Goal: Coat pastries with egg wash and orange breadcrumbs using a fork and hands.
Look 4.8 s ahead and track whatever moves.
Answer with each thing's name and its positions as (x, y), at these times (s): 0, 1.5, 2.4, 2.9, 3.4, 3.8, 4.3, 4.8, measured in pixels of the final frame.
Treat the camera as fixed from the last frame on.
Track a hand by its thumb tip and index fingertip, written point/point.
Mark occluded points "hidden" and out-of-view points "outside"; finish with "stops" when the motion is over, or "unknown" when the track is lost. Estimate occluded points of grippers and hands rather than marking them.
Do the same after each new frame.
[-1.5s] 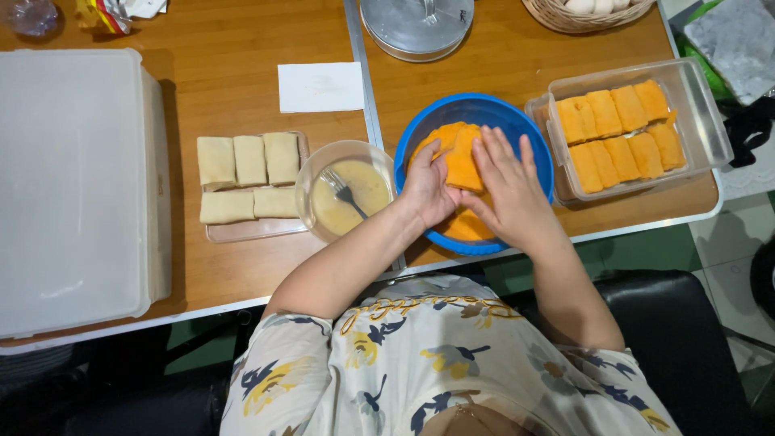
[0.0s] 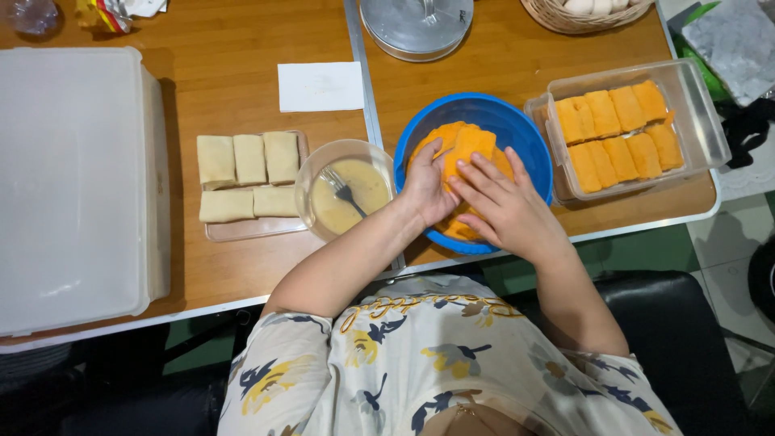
orange breadcrumb-coated pastry: (471, 155) (476, 154) (484, 156) (495, 160) (480, 179) (476, 180) (476, 171) (477, 173)
left hand: (439, 138)/(478, 136) (437, 142)/(471, 136) (438, 139)/(479, 135) (485, 181)/(479, 155) (465, 188)/(463, 168) (462, 192)/(457, 174) (473, 193)/(464, 160) (470, 193)/(467, 156)
right hand: (461, 220)/(453, 182) (476, 167)/(490, 133) (479, 169)/(495, 137) (492, 173)/(505, 146) (476, 194)/(477, 165) (475, 196)/(479, 170) (480, 189)/(481, 171) (473, 190)/(476, 166)

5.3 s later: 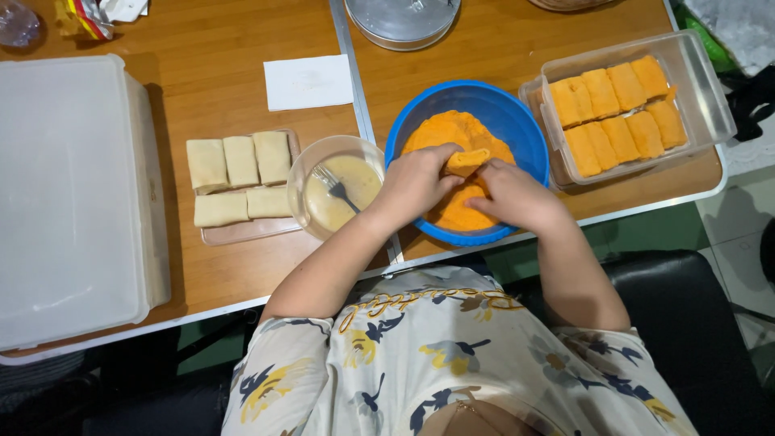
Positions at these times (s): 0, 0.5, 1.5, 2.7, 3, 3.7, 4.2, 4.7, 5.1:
right hand: (468, 205)/(467, 171) (495, 153)/(503, 148) (499, 167)/(485, 132) (483, 185)/(487, 140) (481, 191)/(483, 146) (460, 195)/(461, 149) (478, 186)/(487, 135) (465, 195)/(461, 150) (464, 192)/(460, 146)

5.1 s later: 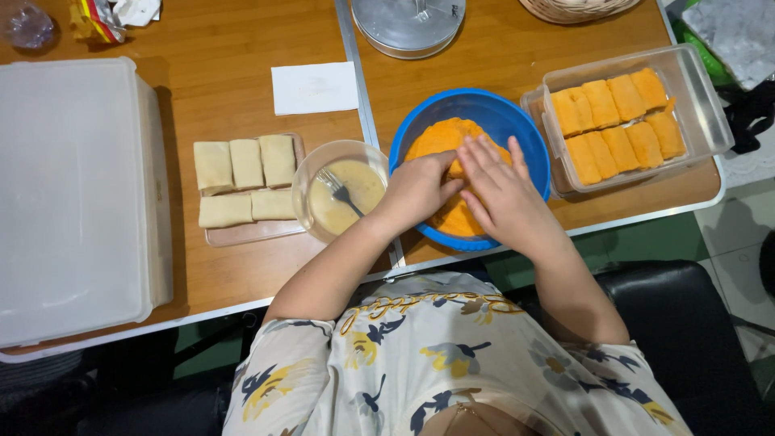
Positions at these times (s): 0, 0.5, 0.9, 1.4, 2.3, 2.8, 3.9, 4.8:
orange breadcrumb-coated pastry: (458, 168) (469, 158) (476, 167) (469, 178) (472, 172) (480, 168) (475, 169) (500, 167)
left hand: (461, 183)/(462, 158) (475, 176)/(472, 162) (474, 181)/(470, 167) (472, 198)/(472, 154) (440, 181)/(452, 140) (453, 170)/(452, 139) (472, 169)/(468, 146) (462, 153)/(451, 132)
right hand: (465, 194)/(463, 149) (473, 194)/(479, 140) (488, 185)/(489, 162) (475, 190)/(467, 167) (480, 182)/(469, 160) (482, 179)/(472, 159) (495, 162)/(488, 154) (501, 167)/(492, 151)

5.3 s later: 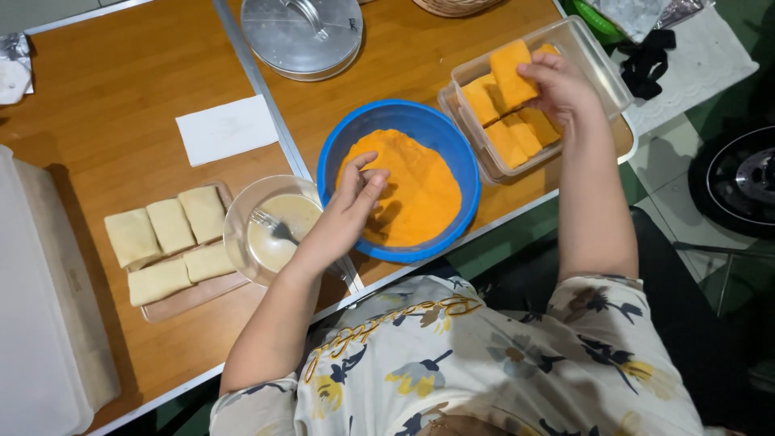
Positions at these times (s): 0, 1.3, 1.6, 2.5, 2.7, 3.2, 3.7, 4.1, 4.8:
orange breadcrumb-coated pastry: (515, 74) (501, 86) (499, 91) stops
left hand: (377, 178)/(377, 157) (382, 182)/(379, 158) (387, 186)/(394, 176) (385, 206)/(391, 182) (390, 225)/(401, 200) (388, 203)/(393, 186) (387, 203)/(390, 187) stops
right hand: (522, 65)/(525, 59) (501, 86)/(509, 72) (508, 84)/(512, 65) (396, 201)/(385, 173) (395, 204)/(380, 186) (406, 199)/(402, 192) (426, 182)/(423, 173) (522, 152)/(519, 141) (518, 152)/(514, 142)

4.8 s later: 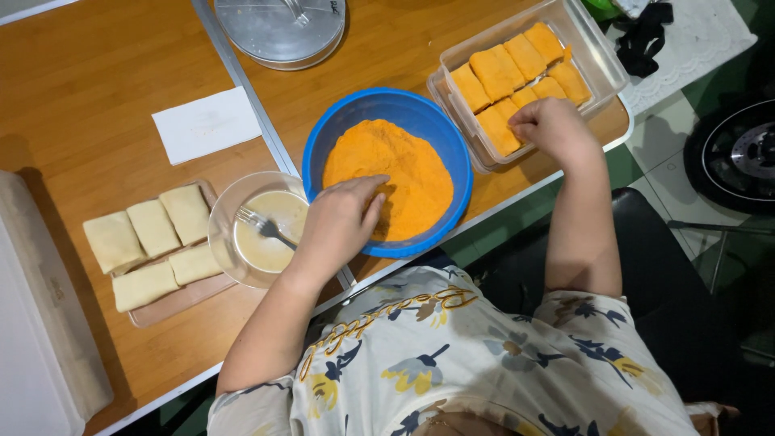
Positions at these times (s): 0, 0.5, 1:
right hand: (519, 132)/(515, 122) (528, 142)/(505, 126) (534, 148)/(509, 115)

